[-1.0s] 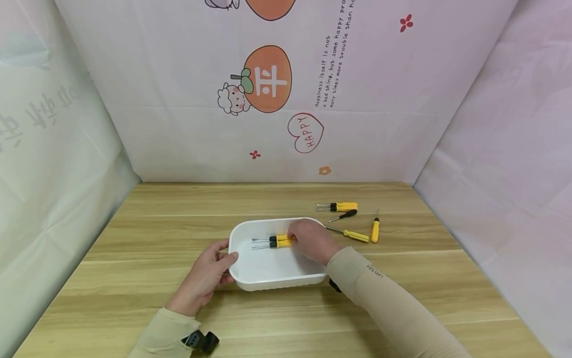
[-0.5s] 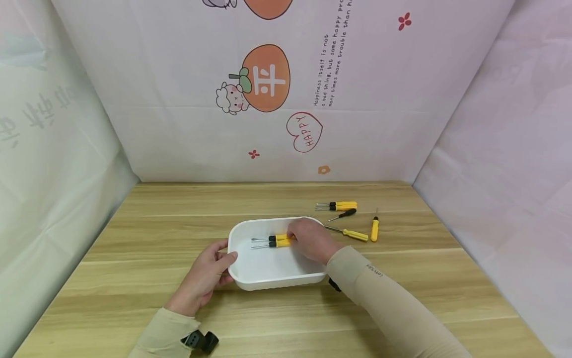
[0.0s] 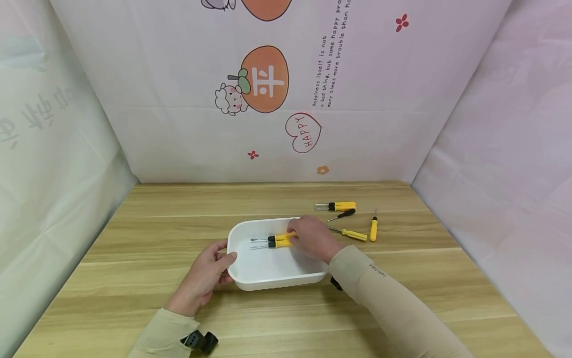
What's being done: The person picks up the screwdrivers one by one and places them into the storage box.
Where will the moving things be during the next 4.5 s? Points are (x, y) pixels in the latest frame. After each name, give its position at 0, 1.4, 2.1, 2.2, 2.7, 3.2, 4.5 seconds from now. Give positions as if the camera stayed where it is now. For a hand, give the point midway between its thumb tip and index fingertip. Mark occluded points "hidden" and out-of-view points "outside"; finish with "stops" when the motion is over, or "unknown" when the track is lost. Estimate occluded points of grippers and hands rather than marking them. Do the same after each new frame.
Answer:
right hand: (294, 238) (310, 220) (324, 211) (326, 210) (337, 208) (347, 207) (368, 211)

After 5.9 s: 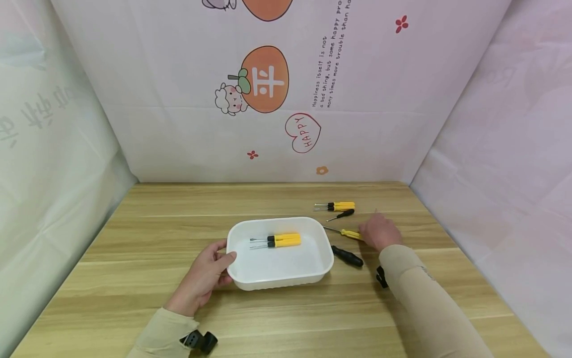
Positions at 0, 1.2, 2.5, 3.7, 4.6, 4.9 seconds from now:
yellow screwdriver with black collar: hidden (373, 220) (365, 215) (350, 209) (332, 212) (326, 212)
right hand: (373, 230) (379, 237) (375, 229) (357, 220) (338, 215) (332, 216)

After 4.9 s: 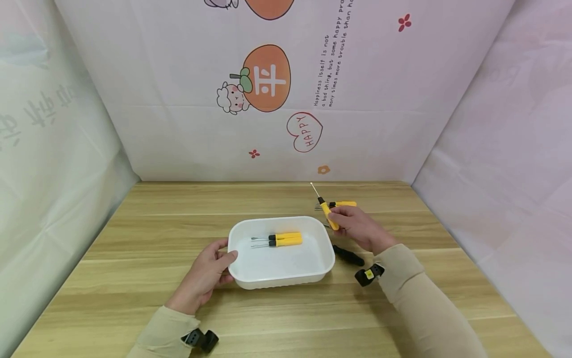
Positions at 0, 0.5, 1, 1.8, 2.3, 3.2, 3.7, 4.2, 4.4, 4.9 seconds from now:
yellow screwdriver with black collar: (327, 212) (320, 213) (311, 215) (303, 219) (297, 222) (286, 232) (283, 238) (281, 243) stops
right hand: (333, 216) (326, 216) (319, 220) (312, 224) (307, 228) (300, 237) (298, 241) (296, 245) stops

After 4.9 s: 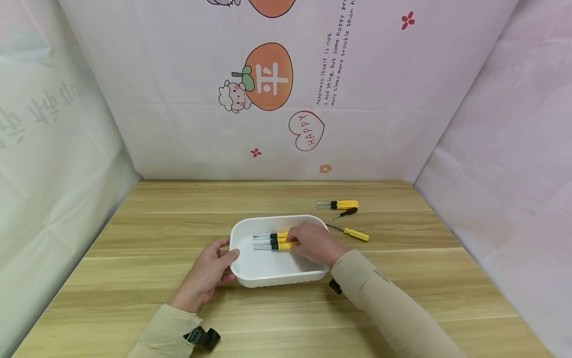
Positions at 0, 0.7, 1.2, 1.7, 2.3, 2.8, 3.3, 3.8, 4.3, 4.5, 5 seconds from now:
right hand: (296, 247) (296, 248) (296, 247) (295, 247) (296, 246) (295, 242) (296, 238) (297, 225) (306, 211) (312, 205) (325, 193)

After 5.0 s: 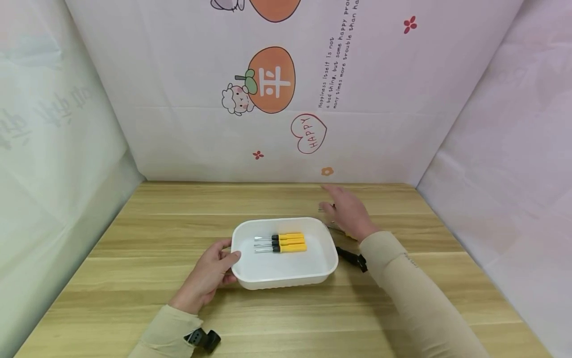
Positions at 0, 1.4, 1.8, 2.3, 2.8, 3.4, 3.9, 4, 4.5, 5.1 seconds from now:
small black screwdriver: (347, 215) (347, 215) (347, 215) (347, 215) (347, 215) (343, 218) (347, 223) (348, 224) (349, 229) (352, 231)
right hand: (326, 195) (345, 190) (346, 197) (345, 204) (344, 205) (345, 207) (346, 209) stops

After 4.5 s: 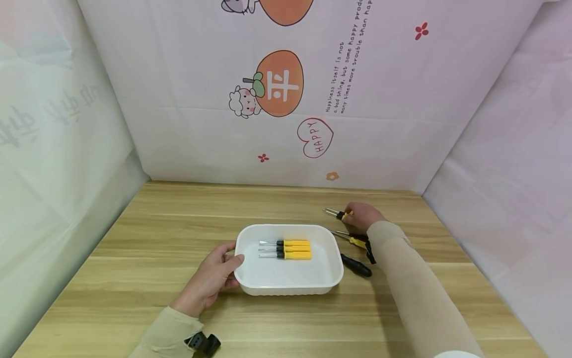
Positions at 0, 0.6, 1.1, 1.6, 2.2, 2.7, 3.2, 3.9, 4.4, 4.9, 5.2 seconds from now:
yellow screwdriver with black collar: (347, 215) (348, 215) (349, 216) (351, 217) (353, 215) (352, 212) (351, 210) (343, 205) (335, 205) (326, 206) (321, 209)
right hand: (351, 217) (352, 219) (355, 219) (357, 218) (359, 216) (357, 214) (356, 210) (347, 204) (339, 204) (330, 207) (324, 210)

